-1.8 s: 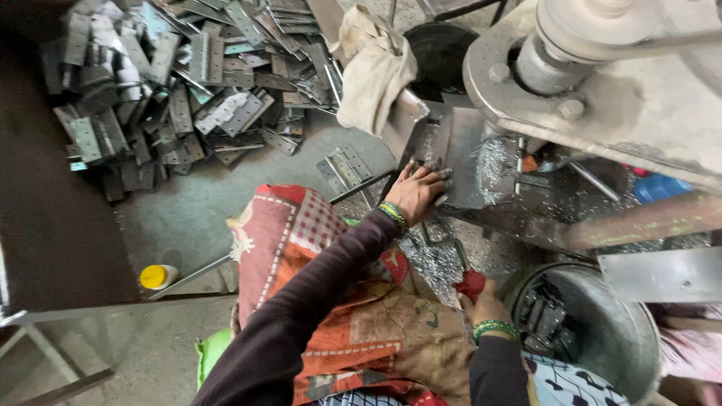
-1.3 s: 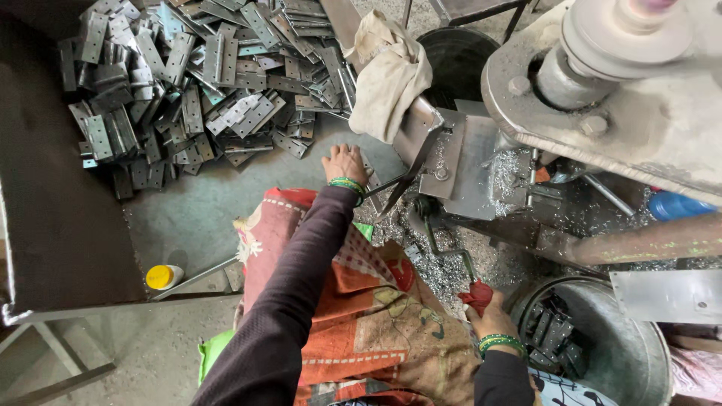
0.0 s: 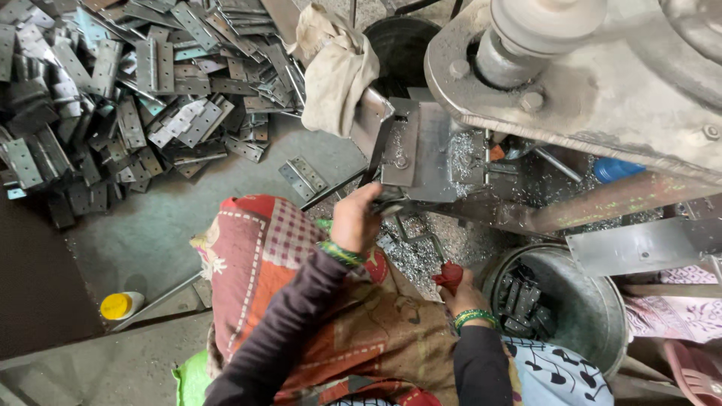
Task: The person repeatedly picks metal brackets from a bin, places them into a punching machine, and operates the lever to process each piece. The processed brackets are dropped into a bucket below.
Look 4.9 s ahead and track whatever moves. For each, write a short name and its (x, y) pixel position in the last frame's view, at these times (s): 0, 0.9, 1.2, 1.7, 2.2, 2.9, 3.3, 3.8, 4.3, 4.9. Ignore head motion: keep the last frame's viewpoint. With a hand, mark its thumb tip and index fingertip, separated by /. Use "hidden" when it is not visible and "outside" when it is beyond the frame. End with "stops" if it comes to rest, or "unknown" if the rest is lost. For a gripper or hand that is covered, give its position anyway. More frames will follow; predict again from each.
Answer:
steel hinge: (389, 203) (421, 163) (419, 163) (420, 166) (422, 152) (423, 143) (424, 130) (426, 143) (446, 208) (419, 177)
left hand: (391, 208)/(385, 197) (437, 186)/(424, 161) (439, 188)/(423, 170) (430, 194)/(424, 168) (432, 175)/(425, 153) (420, 169)/(426, 149) (427, 153)/(430, 132) (448, 174)/(428, 141) (432, 210)/(438, 199) (430, 197)/(422, 166)
right hand: (440, 288)/(462, 273) (448, 278)/(473, 268) (447, 277)/(472, 264) (445, 288)/(458, 272) (439, 286)/(462, 269) (446, 289)/(462, 273) (446, 284)/(468, 266) (456, 285)/(477, 268) (438, 290)/(458, 283) (440, 288)/(464, 271)

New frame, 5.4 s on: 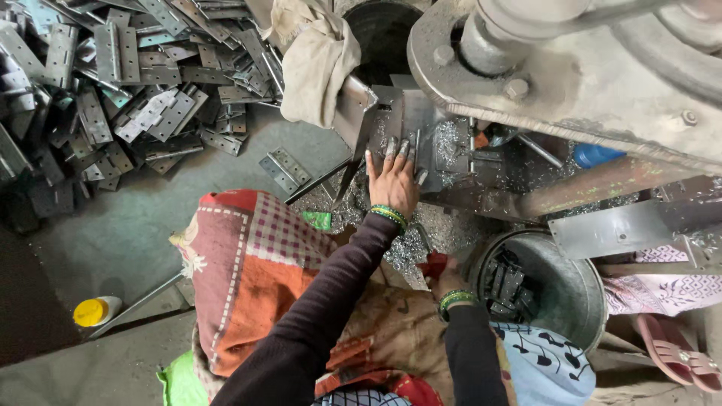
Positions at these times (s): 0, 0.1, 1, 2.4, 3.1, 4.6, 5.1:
steel hinge: (406, 153) (406, 153) (409, 130) (397, 144) hidden hidden hidden
steel hinge: (284, 170) (284, 170) (284, 170) (284, 170) (276, 165) (382, 171) (399, 171)
left hand: (410, 182)/(406, 161) (411, 188)/(408, 162) (408, 158)/(410, 132) (418, 163)/(414, 137) (290, 163)/(282, 150) (353, 186)/(354, 178) (410, 195)/(397, 171)
right hand: (427, 277)/(449, 262) (427, 279)/(449, 260) (442, 276)/(461, 258) (429, 278)/(453, 260) stops

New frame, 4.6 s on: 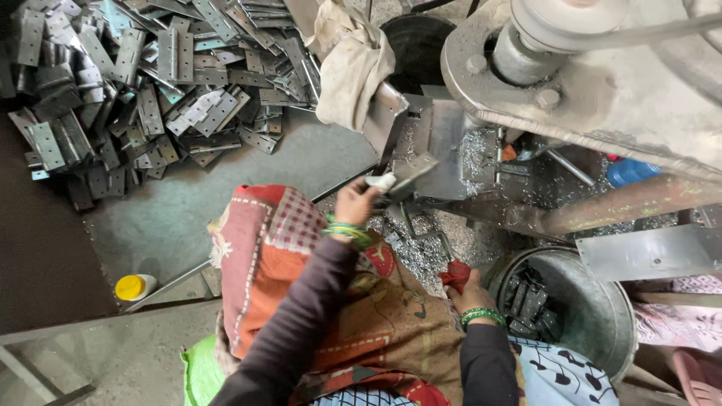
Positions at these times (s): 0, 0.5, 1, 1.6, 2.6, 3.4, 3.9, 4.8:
crank lever with red cloth grip: (456, 275) (456, 274) (451, 272) (451, 273) (466, 263) (457, 270) (464, 268) (455, 274)
steel hinge: (408, 175) (425, 175) (430, 157) (433, 158) (435, 142) (439, 126) (443, 140) (450, 165)
left hand: (379, 188)/(380, 180) (434, 199)/(423, 175) (432, 185)/(434, 159) (435, 187)/(434, 167) (430, 168)/(437, 149) (436, 145)/(443, 121) (458, 174)/(442, 142) (453, 200)/(456, 183)
right hand: (447, 288)/(470, 276) (446, 286)/(470, 271) (445, 282)/(464, 263) (446, 284)/(469, 266) (459, 273)/(484, 259) (451, 282)/(471, 265) (458, 281)/(481, 266) (446, 288)/(469, 270)

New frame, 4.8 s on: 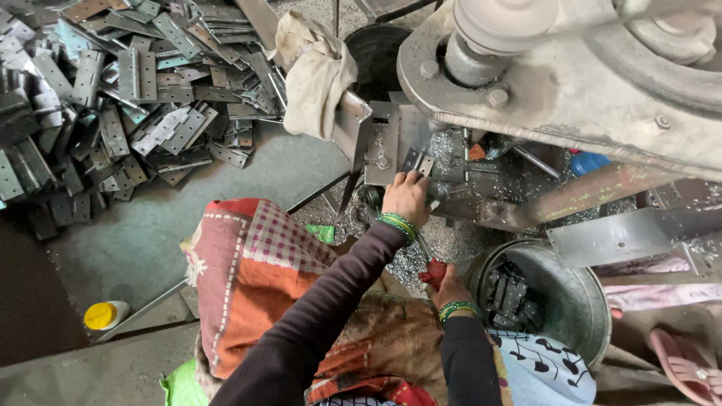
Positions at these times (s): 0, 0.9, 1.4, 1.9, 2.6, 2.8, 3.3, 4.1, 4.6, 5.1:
steel hinge: (417, 167) (399, 163) (401, 163) (403, 151) (402, 143) (403, 140) (401, 131) hidden hidden hidden
left hand: (423, 201)/(425, 184) (405, 193)/(401, 165) (406, 195)/(402, 172) (406, 178)/(406, 160) (403, 169)/(403, 149) (399, 173)/(406, 151) (403, 170)/(407, 151) (332, 177)/(331, 166) (178, 123)/(164, 101) (190, 128)/(189, 118)

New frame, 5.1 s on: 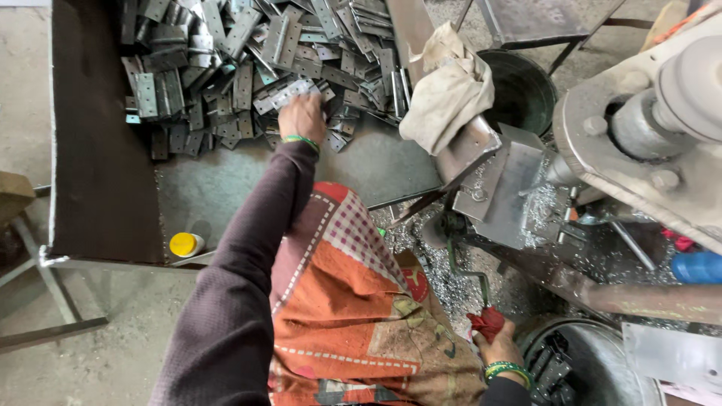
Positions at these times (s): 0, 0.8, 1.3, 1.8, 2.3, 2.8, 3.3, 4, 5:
steel hinge: hidden hidden hidden hidden hidden (314, 141) (454, 224) (500, 210) (507, 192)
steel hinge: (281, 42) (307, 71) (324, 114) (330, 150) stops
left hand: (318, 105)/(321, 96) (308, 76)/(296, 36) (319, 131)/(329, 112) (310, 150)/(305, 113) (317, 133)/(306, 118) (331, 153)/(311, 129) (451, 222)/(443, 203) (513, 240)/(511, 203) (500, 215)/(506, 199)

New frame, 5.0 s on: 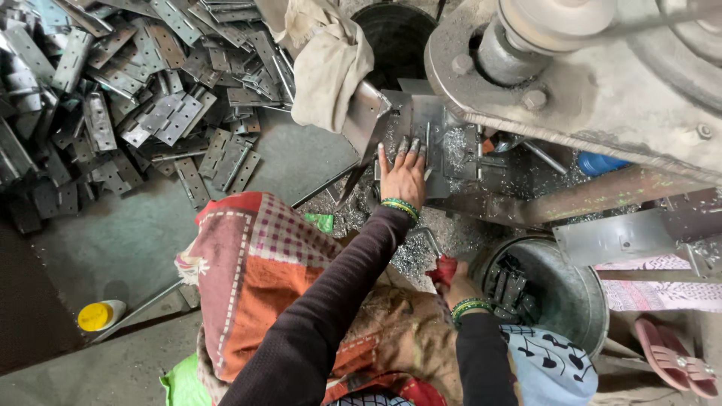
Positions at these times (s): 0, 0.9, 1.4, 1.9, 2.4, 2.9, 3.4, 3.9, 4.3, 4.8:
steel hinge: (416, 148) (417, 146) (417, 134) (418, 124) (434, 177) (434, 157) (419, 172) (415, 160) (417, 149) (417, 144)
left hand: (417, 173)/(419, 155) (418, 169)/(418, 149) (414, 160)/(418, 144) (417, 148)/(419, 130) (436, 215)/(419, 181) (434, 174)/(424, 156) (432, 196)/(417, 160) (417, 182)/(417, 164) (423, 171)/(419, 152) (415, 170)/(418, 149)
right hand: (441, 281)/(460, 263) (452, 286)/(469, 263) (441, 282)/(459, 262) (442, 283)/(451, 263) (450, 287)/(467, 265) (440, 291)/(457, 268) (438, 285)/(465, 262) (426, 276)/(447, 263) (444, 277)/(466, 262) (442, 281)/(467, 263)

